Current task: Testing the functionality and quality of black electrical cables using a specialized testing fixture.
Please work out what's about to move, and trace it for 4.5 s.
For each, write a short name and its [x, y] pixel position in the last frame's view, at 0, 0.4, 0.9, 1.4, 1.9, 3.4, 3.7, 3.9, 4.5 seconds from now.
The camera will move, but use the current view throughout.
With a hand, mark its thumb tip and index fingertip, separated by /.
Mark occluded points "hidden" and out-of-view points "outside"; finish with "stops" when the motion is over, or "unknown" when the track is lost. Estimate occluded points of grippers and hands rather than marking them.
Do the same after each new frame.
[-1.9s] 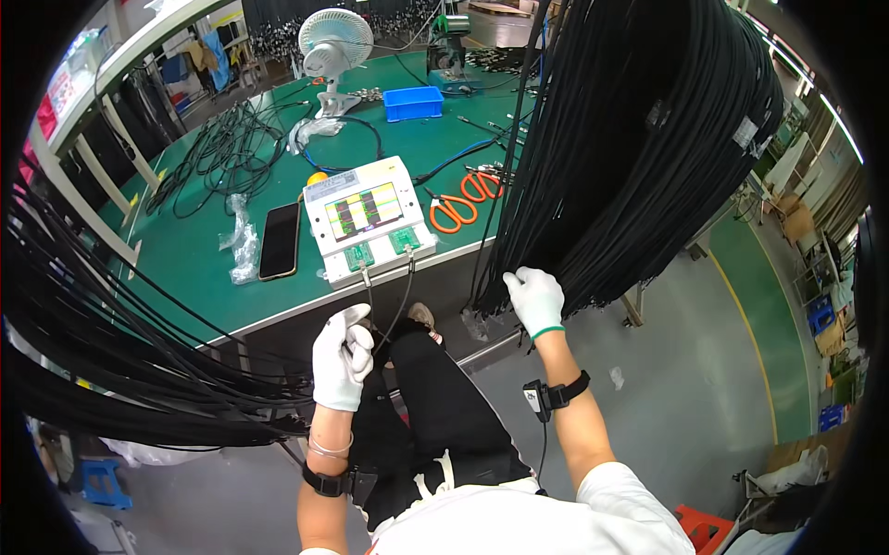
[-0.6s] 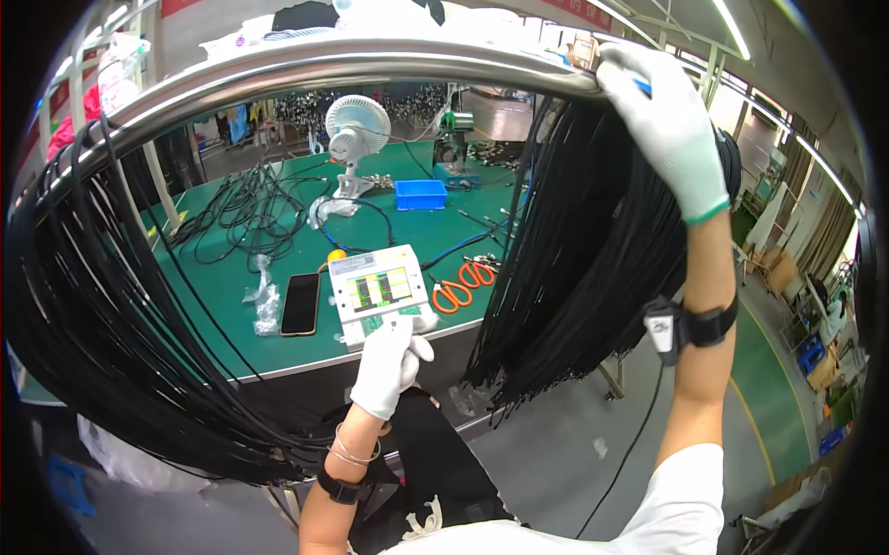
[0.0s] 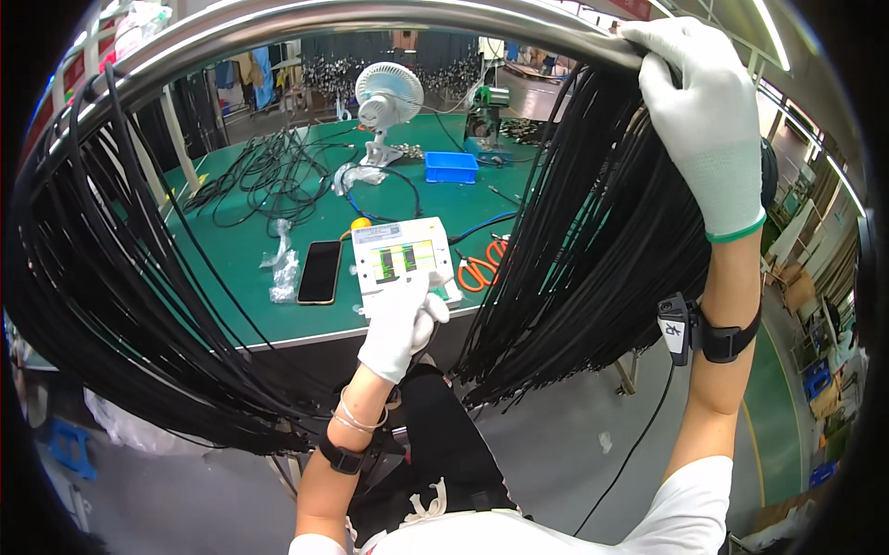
black braided cable: [236, 305] [240, 310] [418, 371] [240, 291] [240, 291] [240, 291] [240, 291] [240, 291] hidden
black braided cable: [642, 111] [548, 155] [476, 198] [518, 311] [559, 397] [421, 441] [438, 434] [433, 433] [429, 435]
left hand: [418, 276]/[444, 280] [449, 294]/[460, 287] [404, 315]/[413, 324] [450, 382]/[462, 393] [438, 379]/[448, 382] [401, 323]/[422, 326] [400, 323]/[421, 326] [400, 324]/[420, 325] [395, 332]/[417, 338]
right hand: [644, 50]/[622, 6] [512, 176]/[551, 125] [444, 304]/[435, 320] [446, 334]/[434, 337] [476, 414]/[463, 401] [450, 319]/[438, 328] [444, 323]/[438, 330] [441, 322]/[437, 327] [449, 315]/[452, 315]

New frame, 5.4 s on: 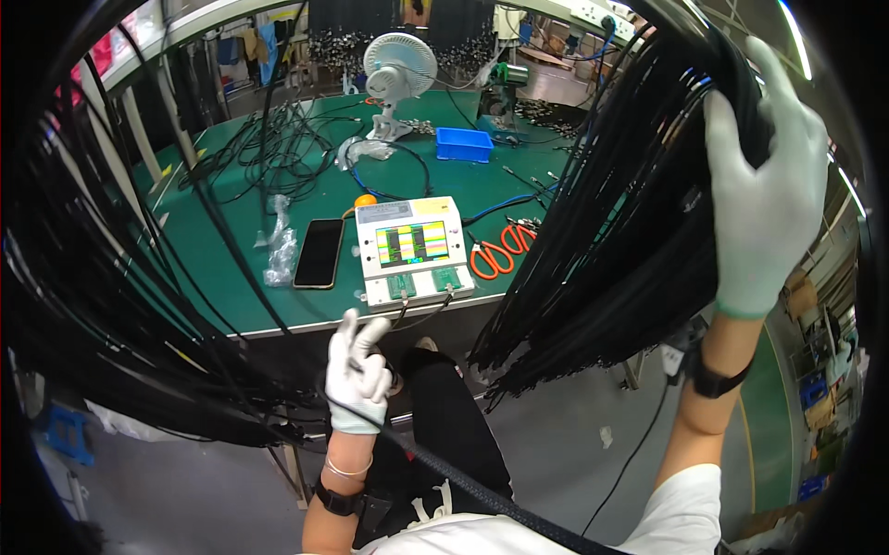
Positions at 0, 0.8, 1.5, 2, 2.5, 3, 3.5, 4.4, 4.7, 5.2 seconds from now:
black braided cable: [417, 455] [383, 403] [383, 403] [383, 403] [383, 403] [383, 403] [312, 431] [276, 208] stops
black braided cable: hidden hidden [798, 125] [511, 170] [504, 481] [501, 455] [508, 473] [505, 479] [504, 478] [500, 469]
left hand: [347, 337]/[364, 307] [491, 386]/[502, 361] [371, 338]/[343, 290] [434, 369]/[449, 372] [452, 384]/[464, 384] [402, 334]/[408, 331] [409, 305]/[422, 314] [407, 311]/[429, 308] [409, 311]/[430, 308] [404, 305]/[426, 301]
right hand: [731, 101]/[747, 57] [689, 292]/[679, 179] [708, 32]/outside [449, 314]/[437, 306] [483, 391]/[476, 379] [474, 302]/[467, 313] [453, 297]/[457, 304] [460, 310]/[450, 324] [454, 311]/[448, 329] [454, 301]/[459, 324]

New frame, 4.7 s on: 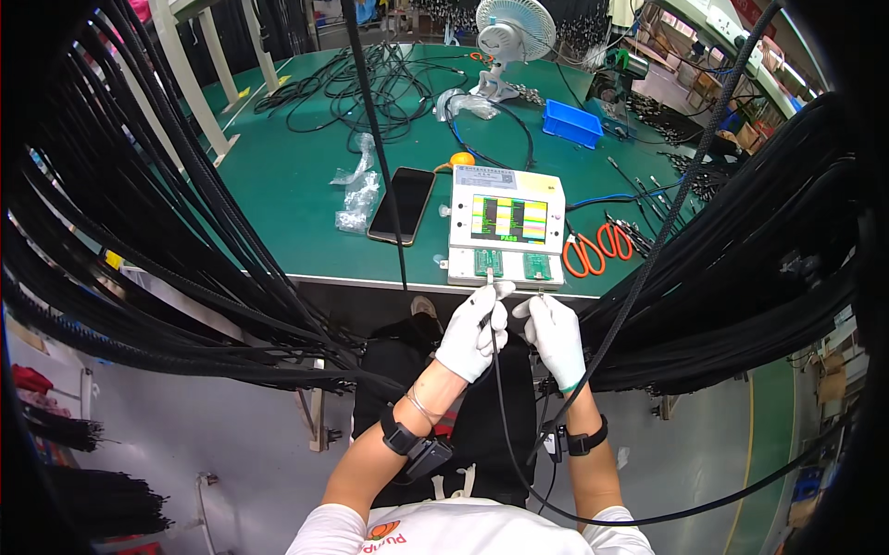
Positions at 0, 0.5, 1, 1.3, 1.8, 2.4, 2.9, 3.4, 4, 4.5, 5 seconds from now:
black braided cable: [535, 493] [534, 482] [547, 467] [547, 473] [501, 374] [501, 374] [501, 374] [501, 374] [490, 359] [502, 371] [496, 369]
black braided cable: hidden hidden hidden hidden hidden hidden hidden [765, 82] [652, 215] [651, 217] [643, 237]
left hand: [487, 289]/[509, 291] [483, 281]/[507, 282] [478, 310]/[502, 318] [524, 392]/[530, 392] [373, 286]/[389, 264] [575, 290]/[583, 275] [561, 304]/[565, 290] [531, 318]/[532, 295] [465, 285]/[473, 293] [486, 303]/[498, 320] [494, 293]/[500, 306]

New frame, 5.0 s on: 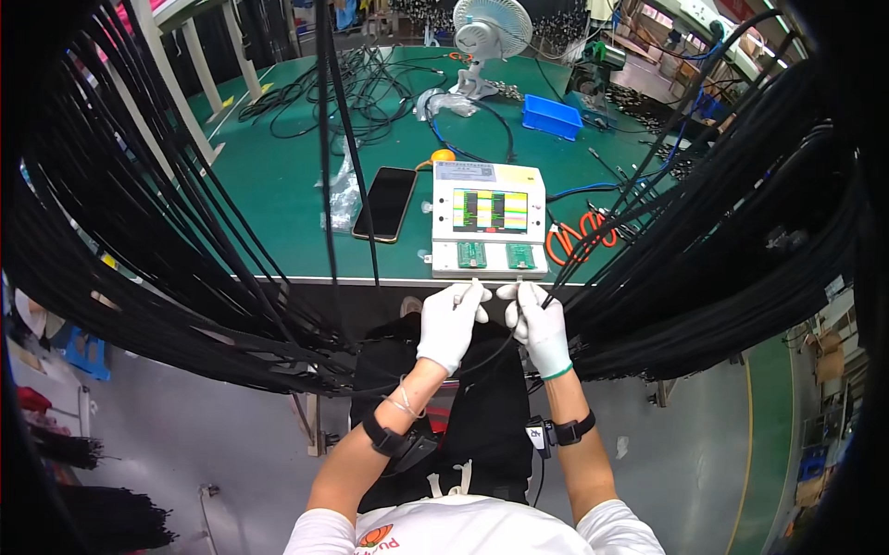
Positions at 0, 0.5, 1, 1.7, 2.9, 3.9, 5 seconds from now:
black braided cable: [486, 361] [484, 368] [493, 366] [490, 359] [444, 362] [476, 349] [353, 164]
black braided cable: [625, 222] [628, 245] [639, 238] [634, 191] [591, 443] [468, 452] [396, 446]
left hand: [479, 285]/[486, 298] [477, 276]/[490, 288] [473, 267]/[489, 277] [467, 284]/[476, 285] [500, 378]/[512, 386] [461, 282]/[466, 286] [471, 283]/[488, 292]
right hand: [521, 286]/[501, 297] [524, 288]/[506, 299] [529, 282]/[509, 294] [528, 273]/[509, 281] [507, 444]/[490, 436] [534, 282]/[536, 286] [537, 293]/[528, 295]

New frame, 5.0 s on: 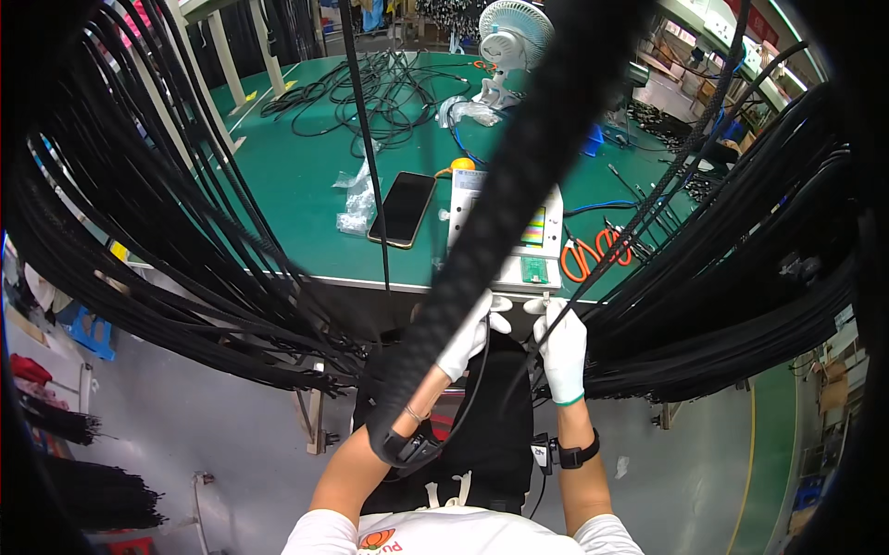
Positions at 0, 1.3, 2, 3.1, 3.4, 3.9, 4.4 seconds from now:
black braided cable: [396, 451] [394, 461] [410, 381] [410, 381] [410, 381] [410, 381] [496, 348]
black braided cable: hidden hidden hidden [634, 321] [603, 401] [606, 512] [598, 442]
left hand: [484, 294]/[500, 304] [499, 388]/[499, 399] [339, 274]/[355, 254] [504, 387]/[517, 401] [513, 365]/[524, 374] [528, 406]/[523, 401] [478, 293]/[476, 306]
right hand: [549, 308]/[540, 309] [536, 292]/[541, 297] [799, 269]/[853, 226] [560, 310]/[563, 288] [514, 402]/[508, 387] [539, 374]/[526, 375] [541, 288]/[529, 300]

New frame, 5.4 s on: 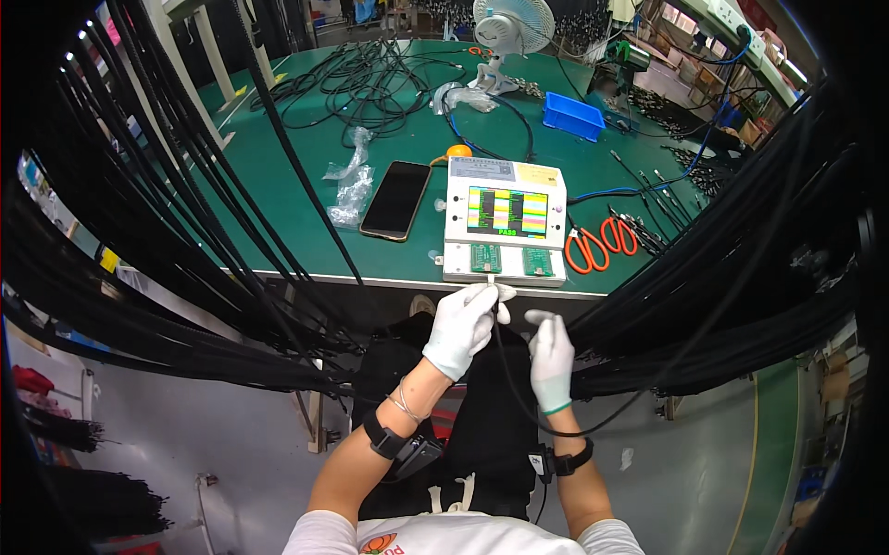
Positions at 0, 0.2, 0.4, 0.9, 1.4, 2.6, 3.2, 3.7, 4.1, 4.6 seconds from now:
black braided cable: [563, 434] [554, 450] [556, 473] [560, 470] [557, 477] [466, 389] [466, 389] [466, 389] [466, 389] [506, 337]
black braided cable: hidden hidden hidden hidden hidden hidden [612, 171] [598, 466] [556, 518] [564, 452]
left hand: [490, 288]/[507, 293] [484, 286]/[505, 292] [481, 285]/[505, 291] [479, 277]/[505, 282] [513, 371]/[521, 369] [537, 294]/[549, 291] [524, 346]/[537, 348] [512, 373]/[525, 383] [516, 410]/[516, 407] [492, 277]/[500, 289]
right hand: [553, 319]/[537, 317] [542, 323]/[524, 328] [550, 312]/[532, 324] [544, 290]/[544, 294] [539, 281]/[547, 286] unknown

